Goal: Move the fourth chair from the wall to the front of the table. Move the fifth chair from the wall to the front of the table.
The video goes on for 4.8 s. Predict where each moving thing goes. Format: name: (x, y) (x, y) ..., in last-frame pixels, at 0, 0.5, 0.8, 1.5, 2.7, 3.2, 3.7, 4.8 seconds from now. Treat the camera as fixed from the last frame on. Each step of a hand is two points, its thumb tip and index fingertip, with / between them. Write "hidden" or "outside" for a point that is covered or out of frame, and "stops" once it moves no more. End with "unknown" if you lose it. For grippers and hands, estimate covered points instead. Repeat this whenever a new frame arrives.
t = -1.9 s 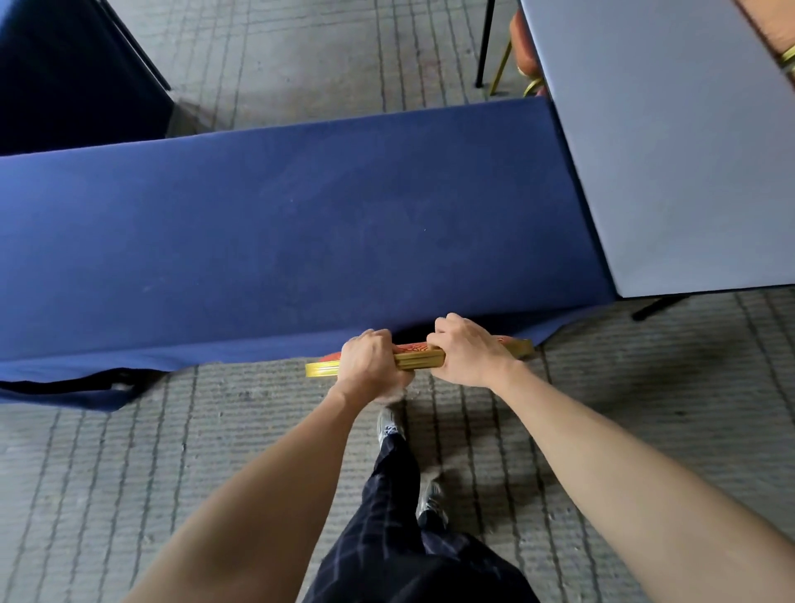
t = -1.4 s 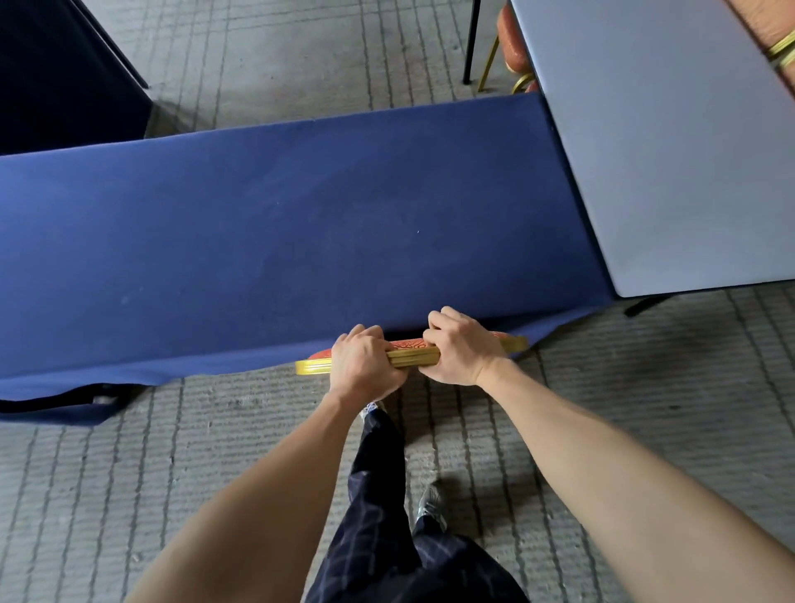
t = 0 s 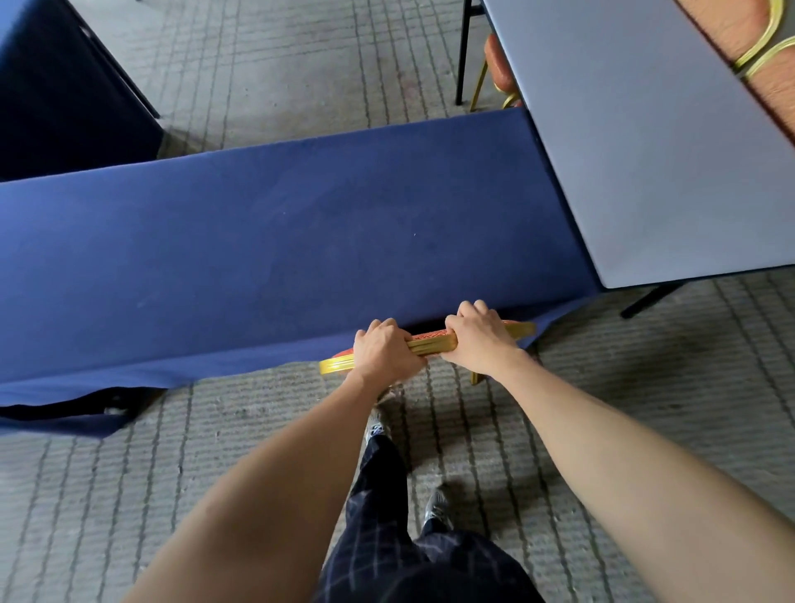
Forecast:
orange chair with gold frame: (430, 344) (435, 362) (374, 392) hidden hidden hidden hidden hidden
left hand: (420, 352)/(416, 351) (353, 375)/(352, 346) (173, 440)/(172, 406) outside outside outside outside outside
right hand: (436, 350)/(454, 338) (351, 379)/(350, 353) (192, 413)/(193, 394) outside outside outside outside outside

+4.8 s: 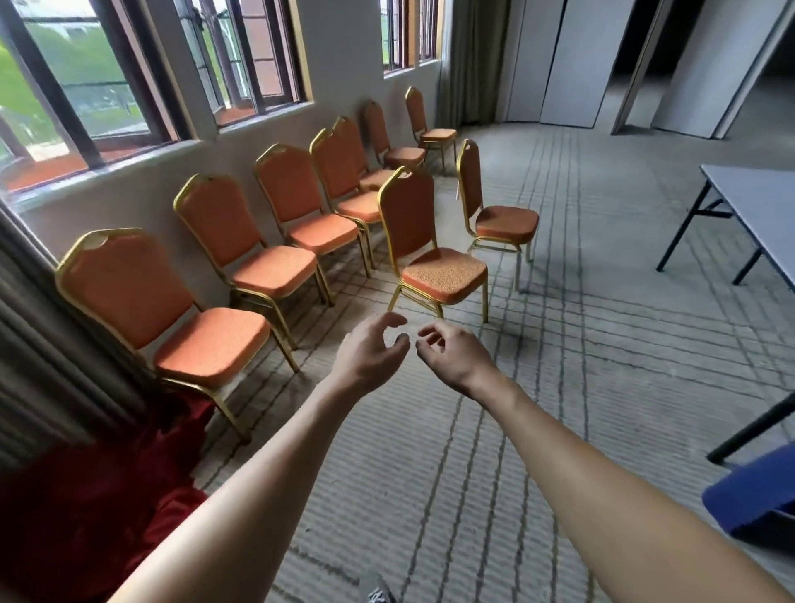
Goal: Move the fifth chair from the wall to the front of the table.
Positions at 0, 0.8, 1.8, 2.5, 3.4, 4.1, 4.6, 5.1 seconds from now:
orange chair with gold frame: (429, 255) (429, 255) (426, 263) (436, 280) (441, 293) (429, 362) (435, 445) (455, 590)
left hand: (405, 339)/(405, 325) (366, 190)/(369, 189) (378, 155)/(390, 153) (406, 174)/(415, 176) (428, 170)/(431, 169) (431, 203)/(434, 201) (448, 271)/(460, 272) (469, 410)/(481, 401)
right hand: (415, 343)/(416, 338) (377, 191)/(378, 193) (384, 152)/(391, 156) (401, 172)/(404, 178) (427, 169)/(422, 169) (426, 207)/(424, 210) (442, 272)/(432, 276) (456, 411)/(440, 420)

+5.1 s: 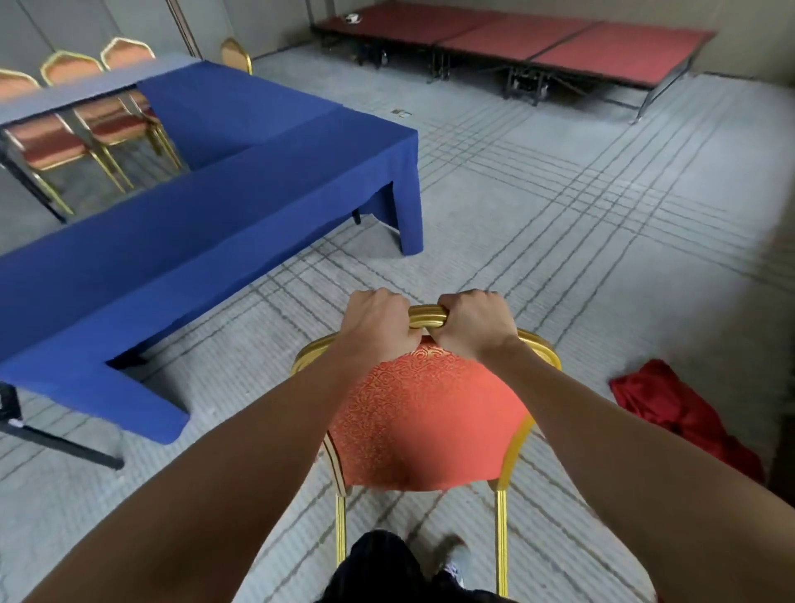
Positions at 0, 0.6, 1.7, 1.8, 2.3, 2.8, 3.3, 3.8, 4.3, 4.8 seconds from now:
orange chair with gold frame: (425, 410) (498, 231) (534, 82) (531, 75) (510, 48) (477, 29) (433, 23) (395, 20) (352, 19) (316, 26)
left hand: (417, 322)/(402, 325) (496, 182)/(484, 180) (525, 58)/(522, 56) (522, 52)/(519, 51) (498, 29)/(496, 30) (465, 14)/(461, 18) (420, 11)/(416, 13) (379, 12)/(378, 15) (335, 13)/(335, 12) (301, 20)/(301, 20)
right hand: (430, 323)/(446, 324) (503, 182)/(514, 183) (534, 55)/(541, 55) (530, 49)/(537, 49) (506, 25)/(511, 27) (467, 14)/(471, 14) (421, 6)/(426, 10) (381, 10)/(384, 12) (336, 11)/(340, 11) (300, 19)/(297, 21)

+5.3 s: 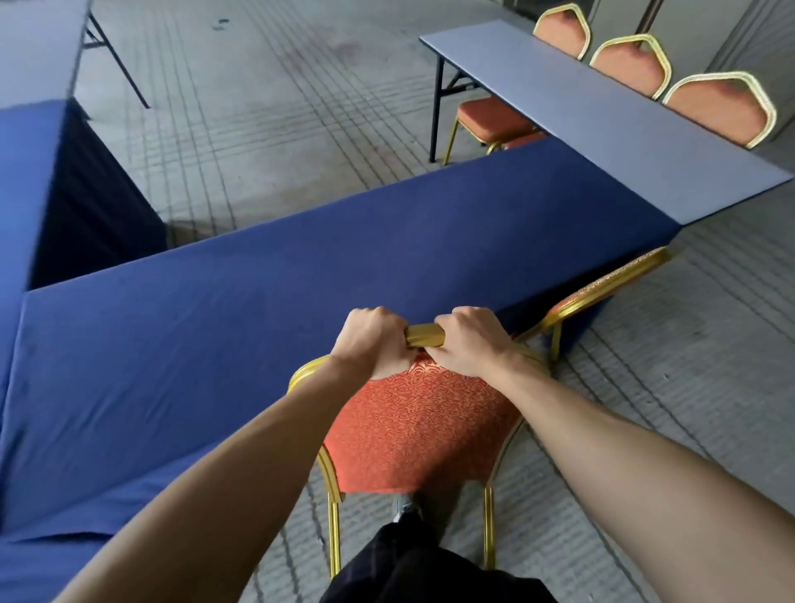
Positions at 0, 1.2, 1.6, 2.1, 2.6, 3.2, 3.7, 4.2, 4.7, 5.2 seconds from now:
orange chair with gold frame: (416, 423) (435, 434) (428, 425) (422, 382) (418, 373) (420, 369) (430, 366) (429, 367) (430, 361) (433, 344)
left hand: (413, 342)/(390, 345) (469, 405)/(467, 407) (462, 398)/(459, 403) (447, 371)/(437, 370) (437, 349)/(430, 348) (443, 339)/(434, 341) (454, 332)/(448, 332) (460, 332)/(451, 333) (457, 332)/(451, 333) (360, 422)/(348, 399)
right hand: (429, 340)/(446, 340) (485, 403)/(499, 390) (475, 392)/(490, 382) (459, 374)/(468, 360) (446, 350)/(457, 341) (454, 335)/(465, 328) (463, 324)/(477, 320) (469, 329)/(480, 318) (466, 331)/(471, 322) (365, 403)/(351, 380)

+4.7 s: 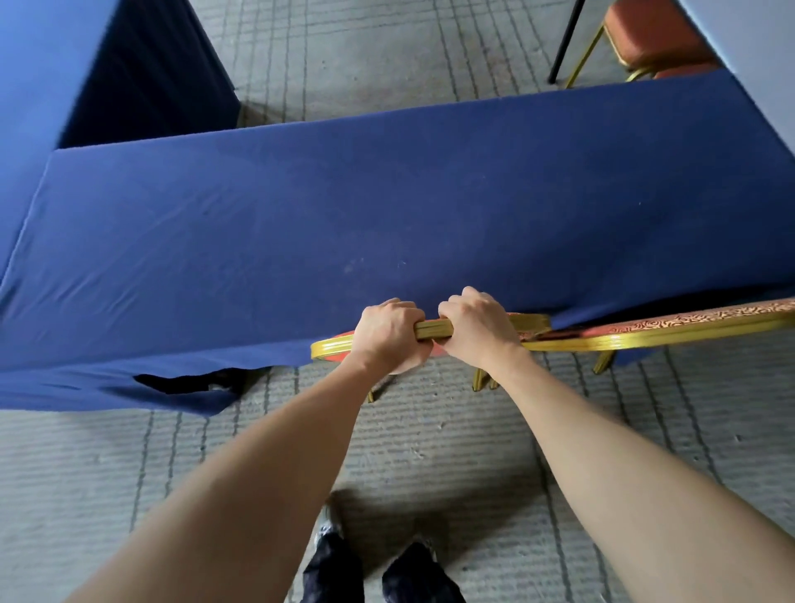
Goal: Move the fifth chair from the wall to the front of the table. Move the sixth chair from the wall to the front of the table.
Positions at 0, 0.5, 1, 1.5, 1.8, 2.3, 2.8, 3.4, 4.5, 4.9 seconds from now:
orange chair with gold frame: (431, 336) (441, 318) (441, 318) hidden hidden hidden hidden hidden hidden hidden
left hand: (422, 337)/(411, 337) (222, 425)/(227, 390) outside outside outside outside outside outside outside outside
right hand: (441, 336)/(450, 328) (234, 405)/(232, 369) outside outside outside outside outside outside outside outside

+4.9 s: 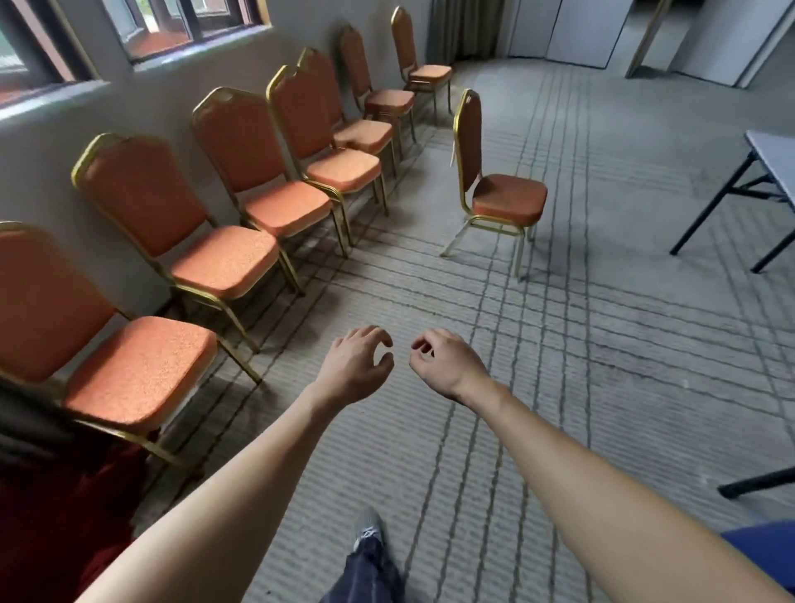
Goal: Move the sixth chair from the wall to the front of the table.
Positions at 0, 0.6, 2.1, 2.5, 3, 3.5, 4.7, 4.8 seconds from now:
orange chair with white ribbon: (492, 187) (492, 187) (492, 179) (488, 192) (490, 197) (488, 200) (477, 293) (477, 309)
left hand: (391, 356)/(390, 345) (420, 190)/(420, 186) (462, 80)/(465, 77) (465, 90)/(478, 88) (471, 96)/(476, 100) (483, 86)/(483, 80) (517, 136)/(527, 139) (525, 150)/(535, 154)
right hand: (412, 353)/(414, 349) (430, 179)/(432, 184) (462, 79)/(466, 84) (463, 86)/(473, 95) (467, 94)/(471, 99) (486, 90)/(486, 89) (506, 138)/(505, 138) (512, 153)/(510, 151)

